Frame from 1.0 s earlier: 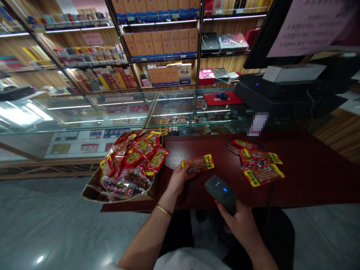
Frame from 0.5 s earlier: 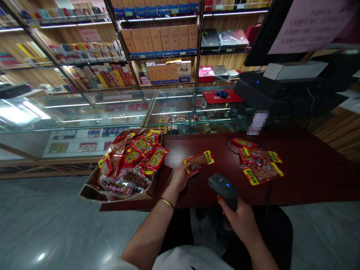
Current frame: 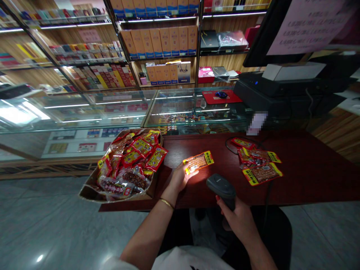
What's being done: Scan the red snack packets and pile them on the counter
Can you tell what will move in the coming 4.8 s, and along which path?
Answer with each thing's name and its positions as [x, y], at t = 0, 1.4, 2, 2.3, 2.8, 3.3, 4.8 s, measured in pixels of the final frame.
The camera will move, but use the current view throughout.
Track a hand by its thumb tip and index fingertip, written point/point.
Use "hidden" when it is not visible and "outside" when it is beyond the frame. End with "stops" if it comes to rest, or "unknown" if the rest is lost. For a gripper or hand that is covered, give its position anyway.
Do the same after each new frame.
long yellow-ended snack packet: [199, 163] [251, 143] stops
small red snack packet: hidden [143, 146] [139, 145] [126, 149] [183, 165] stops
small red snack packet: hidden hidden hidden hidden hidden [169, 168] [132, 171]
left hand: [190, 163]/[192, 159] [141, 166]/[136, 156] [133, 162]/[133, 158] [118, 161]/[115, 155] [174, 168]/[176, 164] [179, 178]/[181, 171] [168, 165]/[165, 152]
right hand: [219, 198]/[220, 201] [214, 192]/[213, 193] [218, 195]/[218, 195] [218, 194]/[218, 195] [221, 195]/[220, 195] [221, 196]/[221, 197] [217, 197]/[217, 196]

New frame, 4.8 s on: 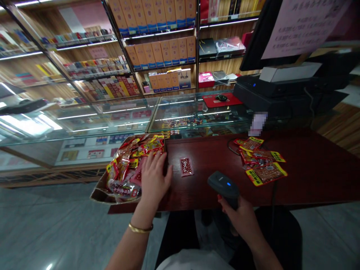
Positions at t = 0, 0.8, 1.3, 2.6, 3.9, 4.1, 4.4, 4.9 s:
black barcode scanner: [224, 187] [229, 189] [230, 188] [224, 190] [240, 190] [257, 195] [251, 194] [220, 189]
small red snack packet: [186, 167] [188, 166] [187, 169] [186, 168] [214, 165] [245, 156] [255, 160] [255, 160]
left hand: [172, 166]/[168, 154] [192, 178]/[194, 168] [188, 179]/[191, 176] [185, 166]/[184, 164] [214, 161]/[213, 160] [242, 153]/[241, 154] [224, 161]/[223, 156] [150, 176]/[143, 166]
right hand: [220, 196]/[220, 197] [224, 198]/[224, 200] [225, 198]/[226, 202] [223, 200]/[222, 198] [237, 198]/[235, 199] [249, 201]/[247, 201] [244, 202]/[244, 207] [216, 199]/[218, 199]

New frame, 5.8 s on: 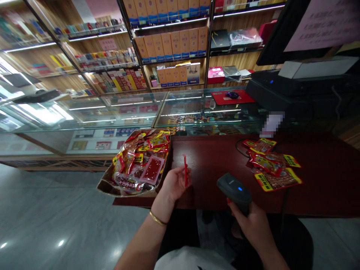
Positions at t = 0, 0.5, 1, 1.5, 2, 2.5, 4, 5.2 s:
black barcode scanner: [235, 191] [233, 192] [235, 192] [232, 195] [222, 196] [224, 196] [227, 193] [223, 194]
small red snack packet: [186, 171] [187, 173] [192, 173] [191, 173] [190, 171] [190, 169] [268, 156] [268, 156]
small red snack packet: [153, 170] [153, 170] [153, 170] [153, 170] [153, 170] [153, 170] [156, 165] [194, 173]
left hand: [185, 166]/[185, 167] [191, 172]/[192, 170] [193, 176]/[188, 171] [193, 166]/[188, 163] [188, 164]/[183, 162] [187, 162]/[183, 161] [155, 170]/[159, 162] [186, 174]/[194, 167]
right hand: [229, 201]/[230, 200] [229, 202]/[229, 201] [230, 202]/[230, 202] [230, 205]/[228, 202] [222, 207]/[219, 200] stops

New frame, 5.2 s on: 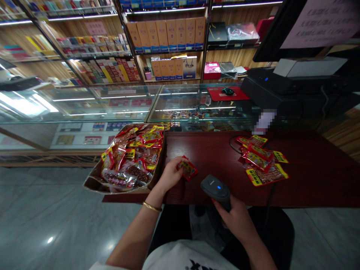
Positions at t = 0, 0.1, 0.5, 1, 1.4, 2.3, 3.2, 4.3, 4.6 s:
black barcode scanner: [216, 190] [215, 190] [216, 191] [235, 194] [235, 194] [220, 190] [230, 191] [218, 194] [220, 192]
small red snack packet: [188, 169] [188, 169] [187, 169] [231, 153] [285, 153] stops
long yellow-ended snack packet: hidden hidden hidden hidden hidden [146, 151] [194, 166] stops
left hand: [180, 170]/[188, 163] [180, 171]/[188, 163] [180, 171]/[188, 163] [226, 152]/[225, 143] [214, 154]/[216, 146] [134, 157]/[138, 150] [184, 174]/[189, 166] [186, 170]/[185, 165] [186, 168]/[185, 164]
right hand: [216, 200]/[214, 195] [215, 199]/[213, 195] [216, 200]/[214, 194] [233, 204]/[231, 201] [230, 203]/[230, 201] [217, 200]/[217, 197] [226, 200]/[225, 199] [217, 203]/[215, 198] [218, 202]/[216, 196]

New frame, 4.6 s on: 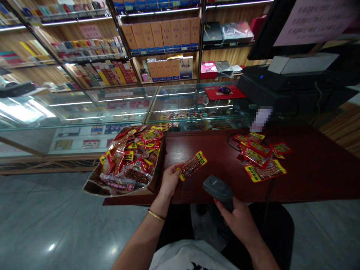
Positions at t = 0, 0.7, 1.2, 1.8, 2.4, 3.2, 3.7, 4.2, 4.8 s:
black barcode scanner: [218, 191] [240, 193] [217, 187] [219, 189] [223, 190] [216, 192] [221, 190] [246, 194] [218, 188]
long yellow-ended snack packet: [192, 166] [266, 150] stops
clear pinkish snack packet: hidden hidden hidden [136, 154] [187, 173] [184, 175] [193, 170] [258, 148] [258, 148]
left hand: [184, 169]/[183, 165] [230, 152]/[229, 146] [136, 164]/[134, 155] [123, 154]/[128, 153] [188, 169]/[183, 163] [184, 180]/[191, 174] [199, 170]/[198, 161] unknown
right hand: [217, 201]/[214, 195] [236, 202]/[236, 204] [212, 197]/[213, 195] [214, 199]/[215, 197] [220, 200]/[218, 198] [215, 202]/[212, 194] [222, 200]/[218, 193] [240, 202]/[238, 203] [213, 198]/[214, 195]

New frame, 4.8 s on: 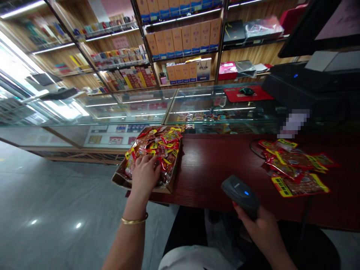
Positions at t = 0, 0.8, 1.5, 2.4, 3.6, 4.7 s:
black barcode scanner: [241, 195] [250, 198] [242, 196] hidden [243, 197] [247, 195]
small red snack packet: hidden [195, 157] [211, 173] [240, 171] [328, 175] [328, 175]
left hand: [159, 164]/[158, 157] [185, 153]/[182, 153] [213, 175]/[208, 167] [235, 176]/[233, 165] [160, 168]/[164, 155] [164, 166]/[159, 152]
right hand: [236, 206]/[235, 203] [245, 208]/[244, 206] [239, 206]/[237, 204] unknown

